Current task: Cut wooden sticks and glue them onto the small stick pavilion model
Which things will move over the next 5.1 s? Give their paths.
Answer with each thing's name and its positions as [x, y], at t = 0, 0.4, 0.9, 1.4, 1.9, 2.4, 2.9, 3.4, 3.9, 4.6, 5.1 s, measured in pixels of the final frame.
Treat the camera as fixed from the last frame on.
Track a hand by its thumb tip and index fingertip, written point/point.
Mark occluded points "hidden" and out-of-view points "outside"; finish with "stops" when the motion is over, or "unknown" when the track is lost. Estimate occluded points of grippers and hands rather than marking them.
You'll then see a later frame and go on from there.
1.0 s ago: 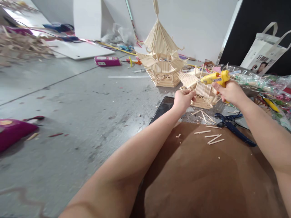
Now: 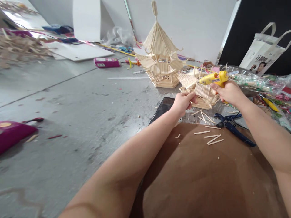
yellow hot glue gun: [216, 78] [216, 78] [215, 79] [223, 80] [269, 103] [283, 114] [273, 107] [269, 110] [265, 111] [268, 113] [268, 113]
left hand: [195, 92]/[197, 98] [196, 92]/[197, 98] [195, 92]/[197, 97] [196, 92]/[197, 97] [184, 83]/[188, 94] [202, 131]/[202, 132] [200, 131]/[200, 134] [199, 131]/[199, 134] [199, 131]/[199, 134] [209, 126]/[206, 127] [227, 125]/[225, 126]
right hand: [210, 85]/[217, 92] [209, 85]/[216, 94] [209, 87]/[215, 93] [218, 85]/[219, 91] [251, 99]/[245, 105] [254, 106]/[243, 110] [260, 102]/[259, 106] [264, 108]/[263, 109] [260, 112]/[262, 116] [252, 119]/[251, 116] [231, 119]/[232, 119]

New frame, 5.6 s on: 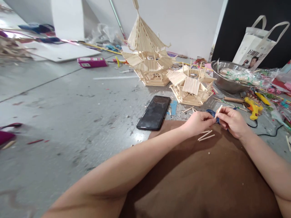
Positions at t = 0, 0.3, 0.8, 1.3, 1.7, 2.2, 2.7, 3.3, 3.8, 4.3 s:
blue ratchet cutter: [214, 115] [214, 115] [214, 115] [214, 115] [214, 115] [214, 115] [214, 115] [214, 115] [216, 115] [223, 107]
short wooden stick: [218, 111] [204, 98] [199, 94] [199, 94] [199, 94] [218, 111] [215, 113] [209, 113] [207, 116] [207, 107]
left hand: [216, 120]/[213, 127] [205, 103]/[205, 109] [200, 97]/[199, 101] [199, 97]/[199, 100] [200, 98]/[198, 101] [215, 122]/[214, 126] [214, 115]/[215, 114] [212, 111]/[208, 114] [206, 119]/[207, 122] [203, 112]/[203, 114]
right hand: [217, 114]/[218, 114] [216, 114]/[216, 116] [213, 117]/[214, 119] [213, 118]/[213, 120] [213, 118]/[213, 119] [215, 115]/[212, 116] [213, 117]/[213, 124] [211, 121]/[209, 123] [217, 120]/[219, 121] [226, 114]/[229, 114]

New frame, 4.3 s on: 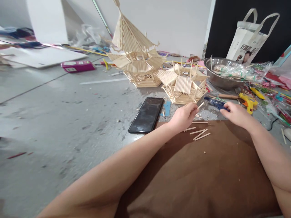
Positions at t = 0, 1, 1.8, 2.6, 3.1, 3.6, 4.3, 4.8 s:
blue ratchet cutter: [217, 104] [234, 98] [212, 109] [211, 109] [211, 109] [211, 109] [216, 106] [213, 111]
short wooden stick: [200, 106] [206, 111] [201, 108] [201, 109] [202, 109] [202, 108] [196, 101] [194, 95]
left hand: [197, 111]/[197, 113] [202, 115]/[202, 118] [198, 110]/[200, 114] [200, 112]/[202, 113] [200, 112]/[201, 114] [199, 112]/[200, 113] [195, 105]/[196, 109] [195, 99]/[194, 103]
right hand: [220, 111]/[224, 111] [223, 108]/[220, 103] [217, 117]/[213, 106] [216, 118]/[213, 108] [215, 119]/[214, 113] [215, 119]/[215, 115] [214, 114]/[222, 107] [211, 116]/[217, 107]

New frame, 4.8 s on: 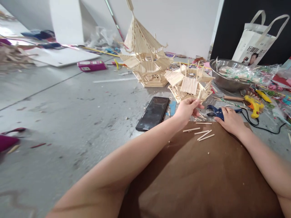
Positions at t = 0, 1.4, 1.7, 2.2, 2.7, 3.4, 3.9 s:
left hand: [200, 100]/[200, 103] [200, 94]/[197, 99] [201, 94]/[197, 99] [200, 94]/[196, 99] [200, 94]/[196, 98] [199, 94]/[199, 98] [201, 98]/[200, 103]

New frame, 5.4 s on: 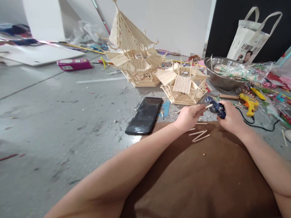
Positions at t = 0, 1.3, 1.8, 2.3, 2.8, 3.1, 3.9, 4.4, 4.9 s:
blue ratchet cutter: [217, 108] [216, 110] [216, 109] [216, 111] [215, 111] [215, 111] [215, 111] [214, 113] [214, 114]
short wooden stick: [208, 107] [207, 111] [209, 110] [194, 95] [192, 89] stops
left hand: [202, 111]/[206, 111] [206, 113]/[208, 113] [207, 113]/[207, 115] [197, 100]/[198, 101] [193, 93]/[193, 99] [193, 93]/[192, 98] stops
right hand: [219, 116]/[217, 105] [218, 118]/[217, 111] [218, 114]/[220, 113] [215, 115]/[222, 109] [214, 116]/[222, 111] [214, 116]/[222, 112] [214, 116]/[222, 111] [210, 119]/[220, 111] [210, 118]/[220, 111]

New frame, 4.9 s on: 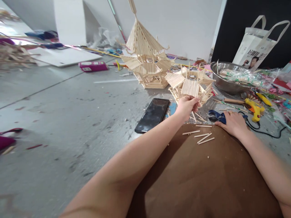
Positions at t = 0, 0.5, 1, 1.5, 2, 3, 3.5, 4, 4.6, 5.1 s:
blue ratchet cutter: [218, 117] [218, 117] [218, 117] [218, 117] [218, 117] [218, 117] [218, 117] [218, 117] [223, 113] [230, 110]
short wooden stick: [199, 94] [199, 93] [199, 94] [199, 94] [200, 93] [202, 98] [178, 89] [180, 93] [189, 96] [213, 119]
left hand: [199, 97]/[197, 102] [199, 97]/[197, 102] [200, 97]/[198, 102] [199, 97]/[196, 101] [199, 97]/[196, 101] [203, 101]/[202, 106] [179, 93]/[178, 101] [182, 94]/[182, 99] [186, 99]/[184, 100] [208, 123]/[208, 126]
right hand: [215, 122]/[225, 115] [215, 121]/[224, 114] [215, 121]/[224, 114] [215, 121]/[224, 113] [215, 121]/[224, 113] [215, 121]/[224, 113] [216, 121]/[224, 115] [216, 121]/[224, 115] [221, 118]/[225, 109] [221, 117]/[220, 115]

